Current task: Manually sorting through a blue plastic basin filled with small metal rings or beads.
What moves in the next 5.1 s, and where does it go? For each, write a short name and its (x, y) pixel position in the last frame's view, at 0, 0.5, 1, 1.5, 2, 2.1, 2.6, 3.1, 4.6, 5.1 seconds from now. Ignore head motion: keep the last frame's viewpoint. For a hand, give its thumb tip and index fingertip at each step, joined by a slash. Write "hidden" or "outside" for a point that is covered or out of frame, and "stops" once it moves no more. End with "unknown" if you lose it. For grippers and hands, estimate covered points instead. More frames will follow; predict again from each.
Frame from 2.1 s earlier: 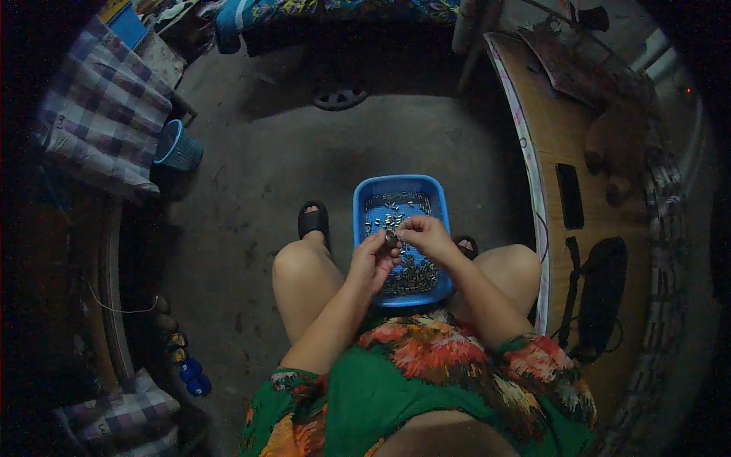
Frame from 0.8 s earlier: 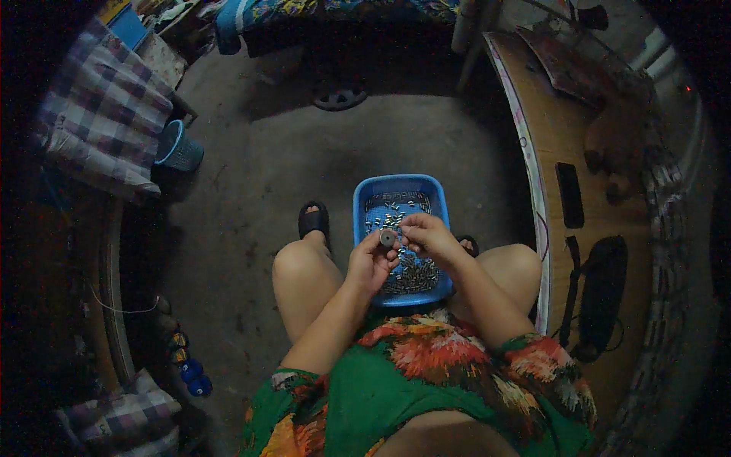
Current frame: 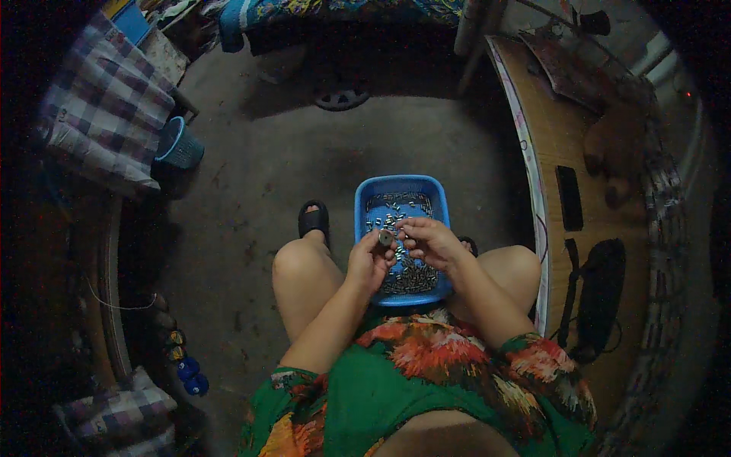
right hand: (408, 228)/(400, 227) (407, 228)/(398, 226) (402, 230)/(400, 231) (399, 233)/(398, 233) (396, 239)/(398, 238) (394, 240)/(395, 238) (409, 225)/(404, 225) (406, 230)/(400, 228) (405, 227)/(405, 231) (402, 234)/(398, 232)

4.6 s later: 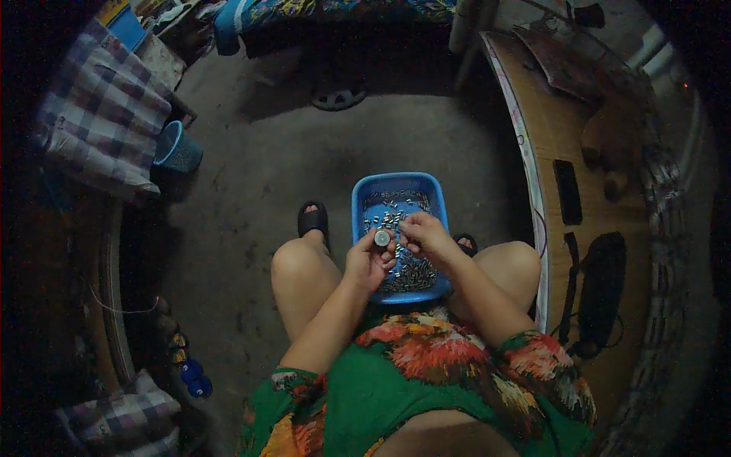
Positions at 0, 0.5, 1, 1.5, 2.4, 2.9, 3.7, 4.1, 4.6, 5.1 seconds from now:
right hand: (402, 224)/(402, 228) (399, 232)/(395, 230) (396, 236)/(395, 235) (395, 239)/(395, 235) (395, 236)/(395, 235) (392, 238)/(394, 236) (398, 231)/(397, 228) (396, 228)/(397, 234) (399, 232)/(395, 232) (395, 234)/(395, 235)

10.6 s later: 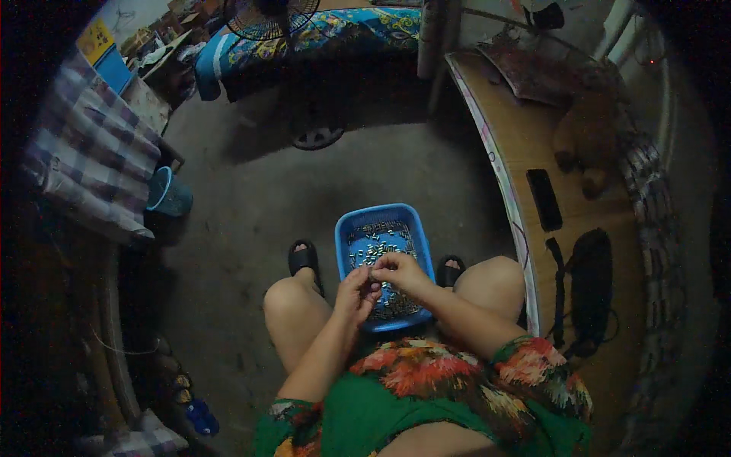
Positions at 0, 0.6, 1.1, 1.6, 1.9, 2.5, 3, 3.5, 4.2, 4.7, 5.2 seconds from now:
right hand: (375, 273)/(376, 269) (388, 264)/(384, 260) (391, 260)/(386, 257) (390, 258)/(383, 257) (388, 259)/(385, 258) (381, 270)/(381, 268) (381, 270)/(381, 267) (379, 274)/(381, 271) (389, 255)/(386, 259) (389, 258)/(385, 259) (382, 265)/(382, 263)

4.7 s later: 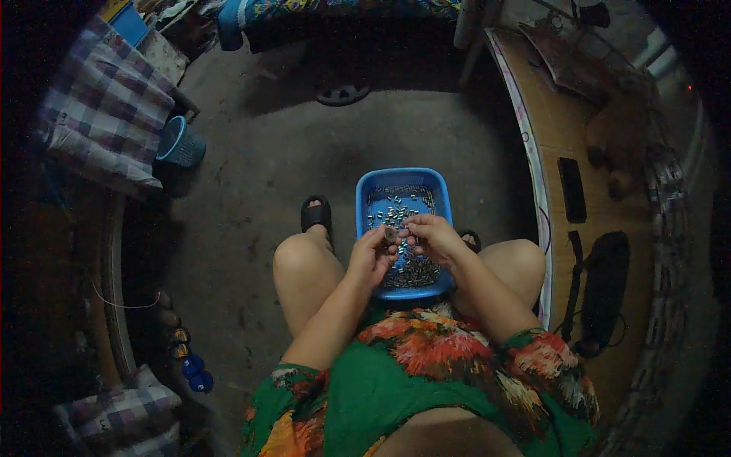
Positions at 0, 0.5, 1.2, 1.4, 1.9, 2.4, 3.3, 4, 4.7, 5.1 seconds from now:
right hand: (410, 223)/(406, 224) (402, 230)/(402, 228) (399, 234)/(399, 232) (399, 234)/(400, 232) (400, 237)/(404, 233) (402, 230)/(399, 229) (403, 232)/(401, 228) (409, 227)/(406, 225) stops

